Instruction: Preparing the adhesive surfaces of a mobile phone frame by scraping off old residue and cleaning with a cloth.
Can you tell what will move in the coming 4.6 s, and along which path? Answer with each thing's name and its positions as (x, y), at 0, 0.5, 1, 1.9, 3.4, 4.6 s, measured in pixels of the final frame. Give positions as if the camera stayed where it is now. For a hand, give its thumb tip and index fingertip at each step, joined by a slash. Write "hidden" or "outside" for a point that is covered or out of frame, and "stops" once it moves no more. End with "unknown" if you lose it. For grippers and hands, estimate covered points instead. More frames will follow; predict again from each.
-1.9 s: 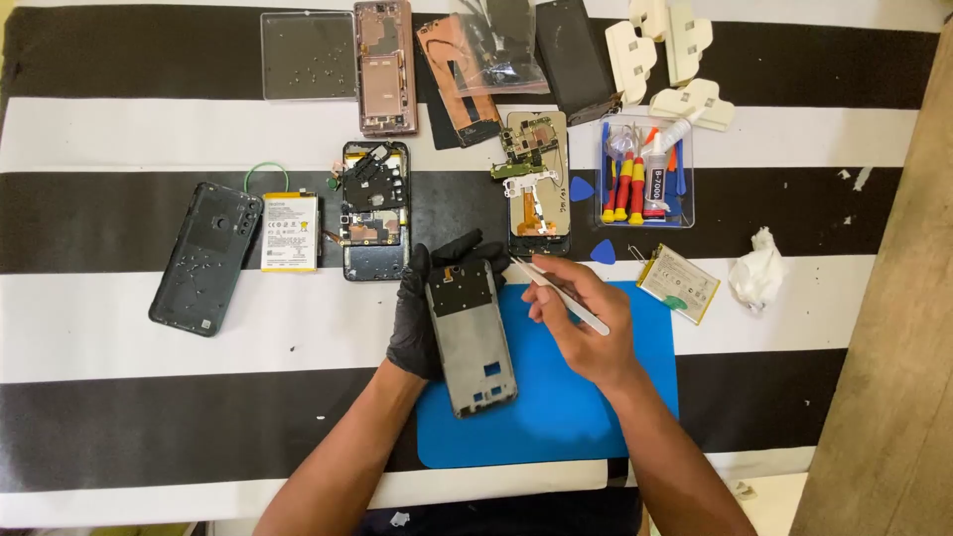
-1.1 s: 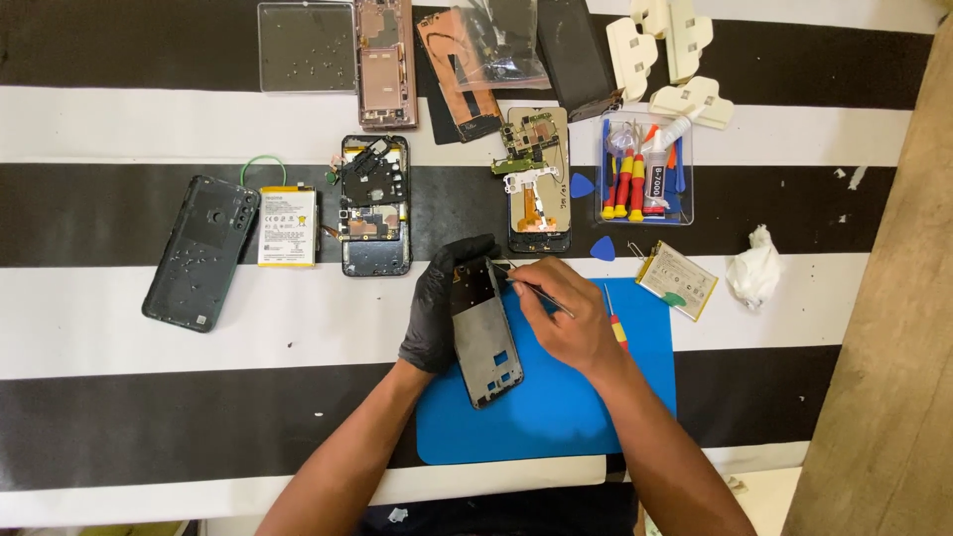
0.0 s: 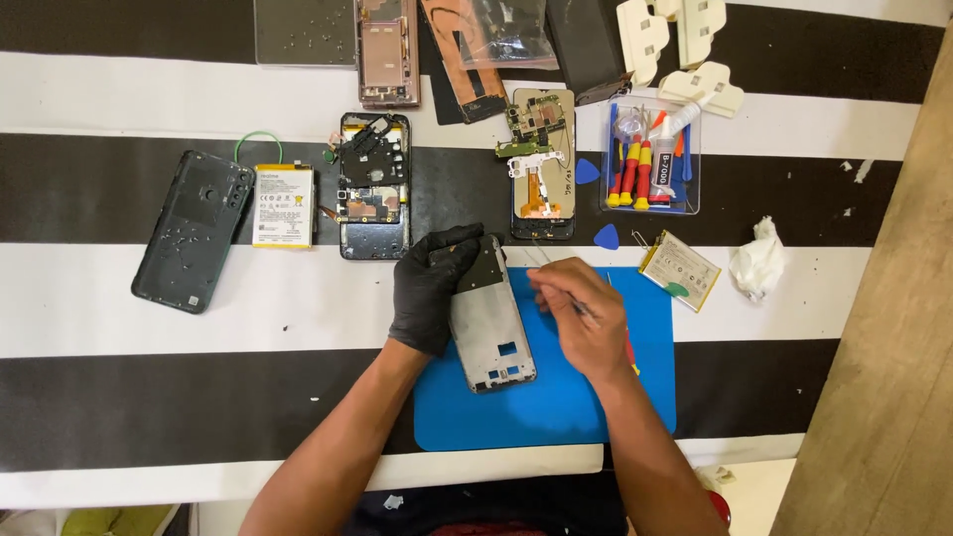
gray and black phone frame: (487, 316) (483, 315) (485, 313) (488, 310) (524, 279) (431, 234)
metal tweezers: (563, 290) (544, 296) (541, 293) (536, 292) (585, 277) (553, 301)
left hand: (487, 241)/(479, 229) (480, 242)/(472, 231) (478, 244)/(471, 234) (479, 250)/(468, 241) (514, 267)/(511, 242) (444, 241)/(428, 230)
right hand: (549, 280)/(530, 276) (519, 288)/(509, 275) (513, 284)/(512, 272) (513, 277)/(508, 277) (561, 272)/(570, 254) (535, 291)/(528, 272)

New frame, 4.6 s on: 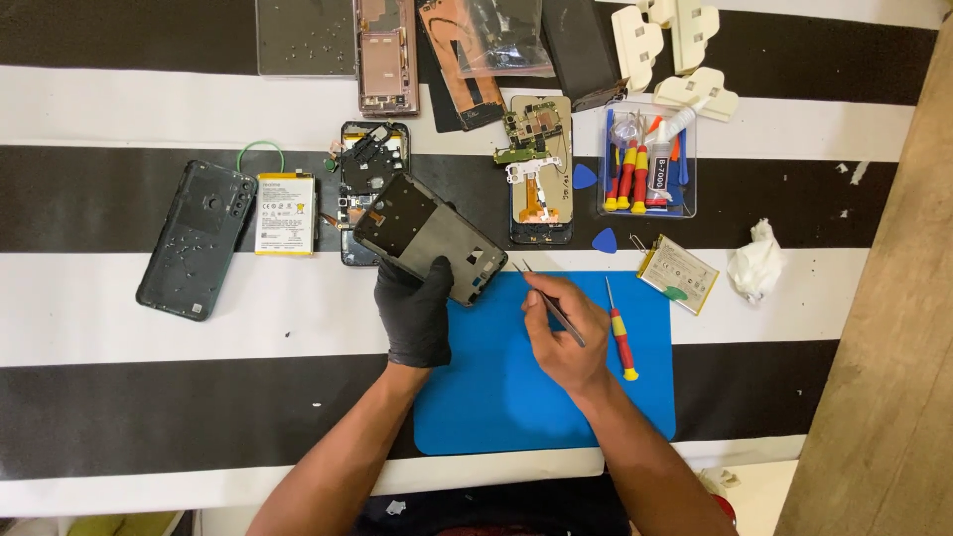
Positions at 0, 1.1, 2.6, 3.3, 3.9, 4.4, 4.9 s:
gray and black phone frame: (430, 240) (436, 252) (413, 252) stops
metal tweezers: (552, 305) (529, 317) (523, 343) (516, 357) (526, 350) stops
left hand: (443, 246)/(428, 236) (471, 278)/(461, 242) (437, 250)/(435, 220) (414, 253)/(436, 223) (426, 256)/(438, 225) (427, 245)/(443, 220) (436, 251)/(437, 222)
right hand: (535, 295)/(527, 277) (511, 299)/(507, 288) (495, 322)/(512, 346) (493, 336)/(500, 352) (504, 324)/(512, 342) stops

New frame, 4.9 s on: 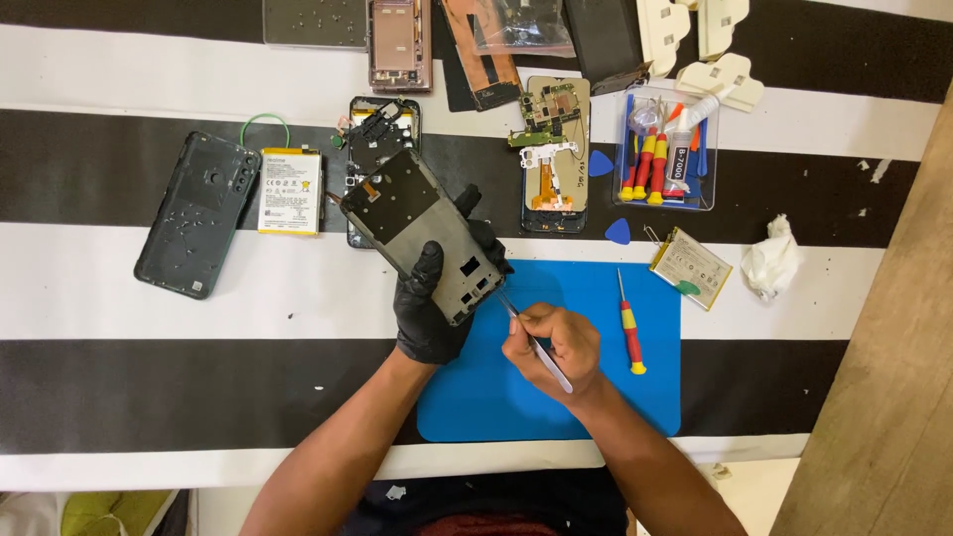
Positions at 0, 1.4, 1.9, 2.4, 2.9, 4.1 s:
gray and black phone frame: (421, 237) (424, 236) (425, 233) (437, 233) (435, 235) (485, 244)
metal tweezers: (535, 341) (541, 346) (536, 347) (513, 365) (521, 358) (576, 303)
left hand: (446, 235)/(448, 204) (467, 214)/(461, 192) (460, 218)/(458, 198) (447, 216)/(457, 196) (410, 217)/(427, 205) (485, 240)/(516, 222)
right hand: (507, 312)/(523, 339) (513, 330)/(520, 341) (505, 326)/(513, 337) (482, 351)/(496, 363) (492, 347)/(508, 359) (556, 292)/(558, 288)

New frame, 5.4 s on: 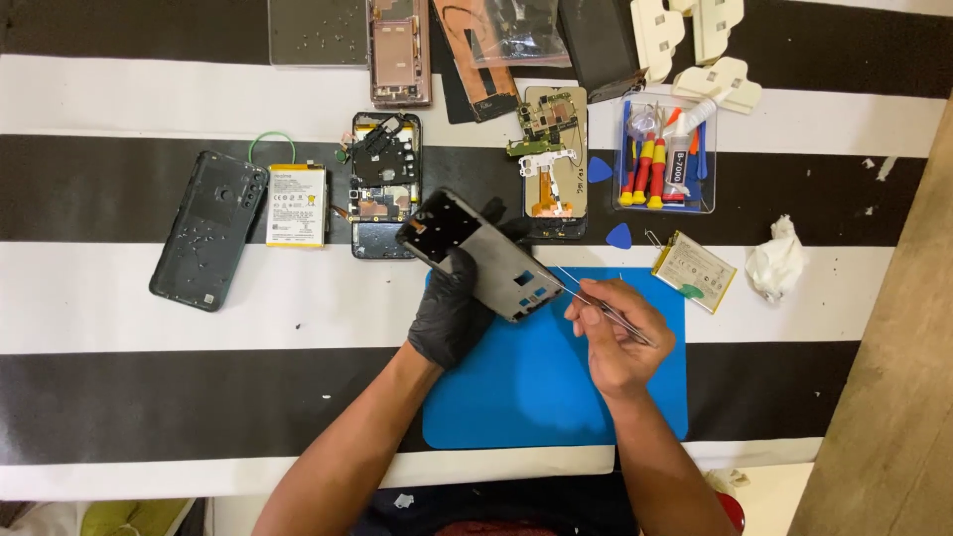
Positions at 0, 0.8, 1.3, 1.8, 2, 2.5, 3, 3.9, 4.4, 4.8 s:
gray and black phone frame: (479, 256) (533, 275) (509, 222) (520, 237) (523, 241) (524, 244) (519, 235) (517, 232) (514, 230) (510, 227)
metal tweezers: (600, 305) (620, 276) (656, 292) (636, 299) (634, 300) (646, 302) (619, 318) (559, 331) (549, 337) (538, 345)
left hand: (493, 221)/(503, 219) (501, 256)/(507, 243) (490, 248)/(500, 245) (513, 268)/(503, 258) (511, 271)/(503, 270) (503, 273)/(494, 264) (495, 275)/(485, 260) (483, 277)/(493, 263) (488, 276)/(485, 259) (489, 268)/(483, 254)
right hand: (585, 305)/(584, 286) (601, 288)/(603, 273) (637, 285)/(638, 267) (621, 285)/(619, 290) (622, 283)/(626, 296) (637, 280)/(645, 300) (600, 297)/(612, 313) (537, 309)/(547, 329) (527, 317)/(541, 338) (514, 323)/(531, 344)

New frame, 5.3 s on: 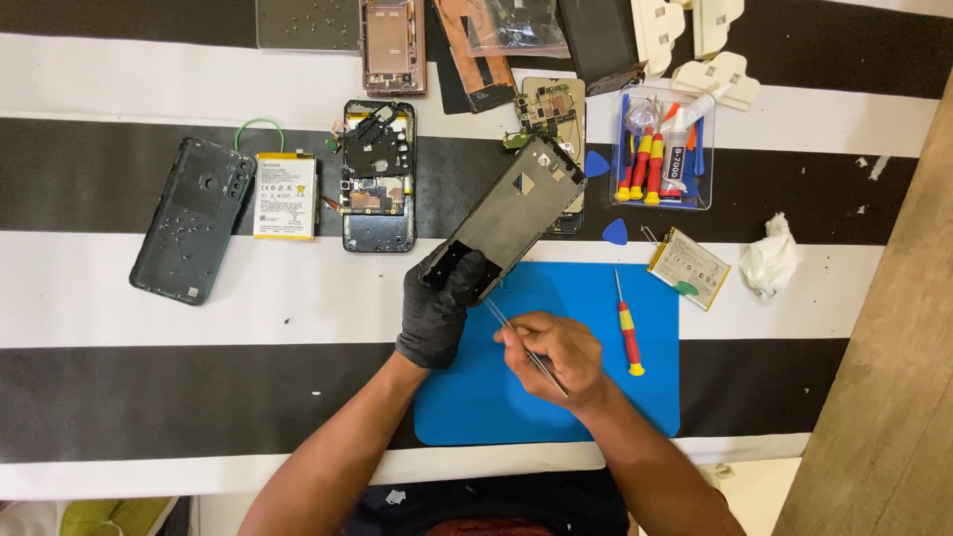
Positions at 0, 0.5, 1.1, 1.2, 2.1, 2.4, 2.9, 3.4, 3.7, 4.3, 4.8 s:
left hand: (480, 258)/(478, 247) (492, 265)/(485, 249) (499, 268)/(491, 254) (498, 260)/(488, 247) (488, 264)/(482, 240) (461, 259)/(484, 234) (478, 254)/(481, 232) (471, 247)/(467, 232) (473, 251)/(466, 233) (469, 248)/(471, 228) (470, 241)/(471, 227)

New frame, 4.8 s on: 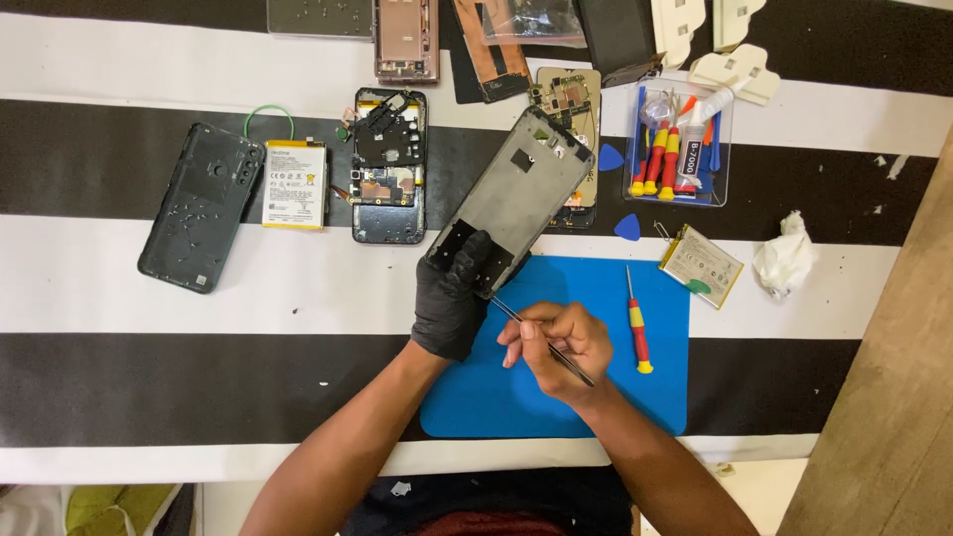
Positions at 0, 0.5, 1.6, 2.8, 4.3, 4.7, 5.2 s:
gray and black phone frame: (512, 203) (535, 222) (511, 205) stops
metal tweezers: (542, 341) (544, 336) (550, 326) (576, 288) (554, 306) (554, 295) (554, 295)
left hand: (483, 234)/(483, 219) (504, 248)/(503, 231) (484, 232)/(482, 216) (493, 233)/(487, 217) stops
right hand: (525, 322)/(539, 349) (526, 319)/(544, 346) (531, 308)/(544, 323) (553, 292)/(552, 277) (521, 306)/(527, 301) (529, 296)/(538, 295) (534, 295)/(543, 292)

